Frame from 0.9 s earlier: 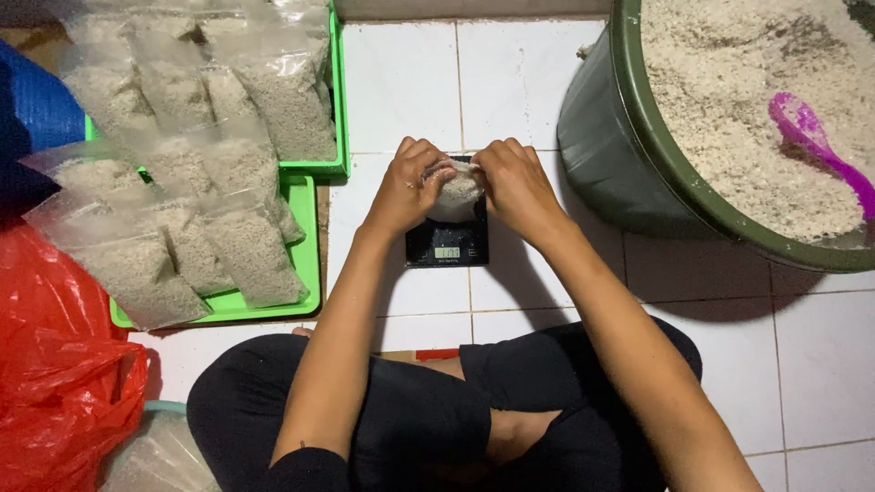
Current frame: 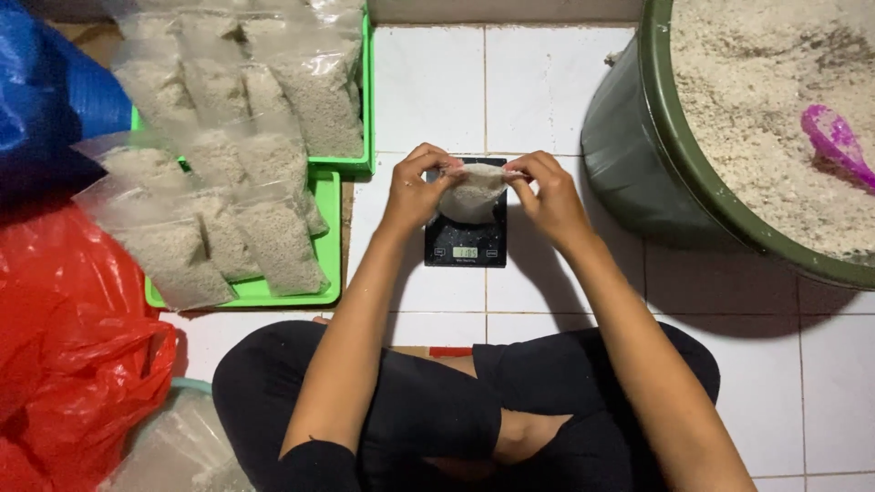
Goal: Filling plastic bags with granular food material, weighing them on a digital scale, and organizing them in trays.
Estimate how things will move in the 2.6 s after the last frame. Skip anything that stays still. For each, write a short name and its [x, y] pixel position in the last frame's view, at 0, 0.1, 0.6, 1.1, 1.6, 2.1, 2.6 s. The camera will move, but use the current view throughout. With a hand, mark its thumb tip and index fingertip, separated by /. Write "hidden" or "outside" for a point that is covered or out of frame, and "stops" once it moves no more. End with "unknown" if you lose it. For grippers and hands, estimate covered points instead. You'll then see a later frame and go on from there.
clear plastic bag of grains: [473, 193] [474, 190] [470, 182] [431, 153] outside outside [174, 0]
left hand: [469, 176]/[460, 170] [469, 175]/[456, 158] [498, 214]/[435, 176] [464, 182]/[390, 147] [221, 71]/[92, 18] [178, 3]/outside outside
right hand: [508, 180]/[508, 172] [510, 178]/[513, 167] [513, 176]/[510, 170] [490, 158]/[495, 142] [507, 261]/[508, 248] [502, 254]/[505, 247] [501, 259]/[504, 251]

